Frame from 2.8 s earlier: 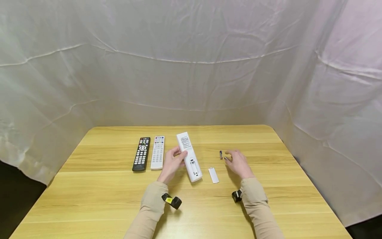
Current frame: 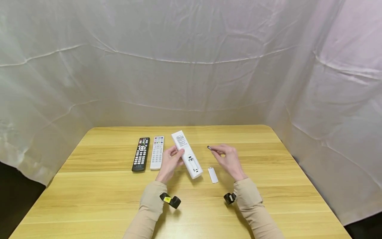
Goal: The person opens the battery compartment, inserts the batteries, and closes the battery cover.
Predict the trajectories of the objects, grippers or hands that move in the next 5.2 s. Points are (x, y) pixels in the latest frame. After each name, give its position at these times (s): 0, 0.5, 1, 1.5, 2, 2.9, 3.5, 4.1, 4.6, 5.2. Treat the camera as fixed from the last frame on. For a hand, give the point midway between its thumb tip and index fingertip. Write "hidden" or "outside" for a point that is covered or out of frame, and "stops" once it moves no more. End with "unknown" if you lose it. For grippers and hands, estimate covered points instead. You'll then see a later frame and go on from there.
blue battery: (211, 148) (204, 153) (196, 161) (194, 161) (193, 161) (195, 164) stops
right hand: (212, 150) (205, 156) (199, 164) (197, 166) (196, 167) (197, 167) (199, 167) (199, 165) (210, 155) (220, 149)

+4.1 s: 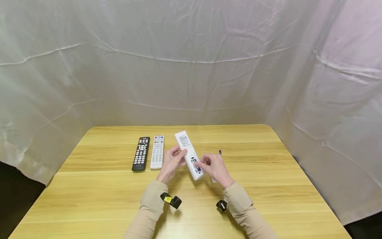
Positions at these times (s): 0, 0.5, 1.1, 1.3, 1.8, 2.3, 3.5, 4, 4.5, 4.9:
blue battery: (220, 153) (220, 153) (220, 153) (220, 153) (219, 152) (218, 151) (204, 152) (200, 155) (196, 158) (194, 160)
right hand: (199, 165) (210, 155) (220, 148) (220, 149) (220, 153) (219, 151) (204, 152) (201, 156) (197, 158) (194, 161)

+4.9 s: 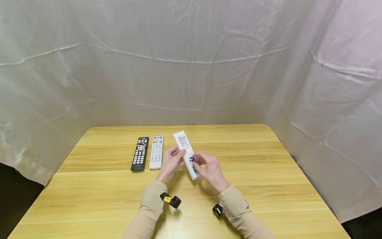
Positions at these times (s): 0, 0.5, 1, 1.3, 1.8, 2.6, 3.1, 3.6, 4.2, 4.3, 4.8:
white battery cover: (212, 175) (212, 175) (212, 175) (212, 175) (212, 175) (212, 175) (212, 175) (211, 174) (211, 174) (211, 174) (209, 164)
right hand: (193, 161) (192, 164) (193, 164) (192, 164) (192, 165) (193, 164) (208, 161) (209, 171) (210, 171) (210, 170) (208, 164)

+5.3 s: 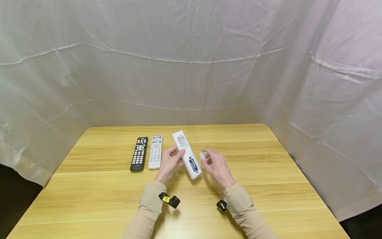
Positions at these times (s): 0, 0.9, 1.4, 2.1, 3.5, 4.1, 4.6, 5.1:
white battery cover: (204, 157) (197, 158) (194, 161) (193, 164) (193, 165) (193, 164) (192, 162) (190, 163)
right hand: (202, 156) (195, 158) (193, 161) (192, 163) (192, 163) (192, 162) (194, 160) (196, 158)

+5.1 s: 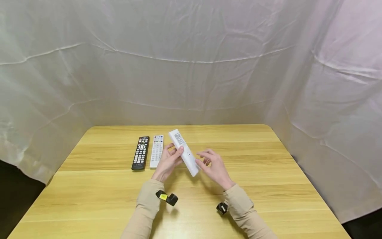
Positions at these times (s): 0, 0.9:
right hand: (197, 158) (208, 155)

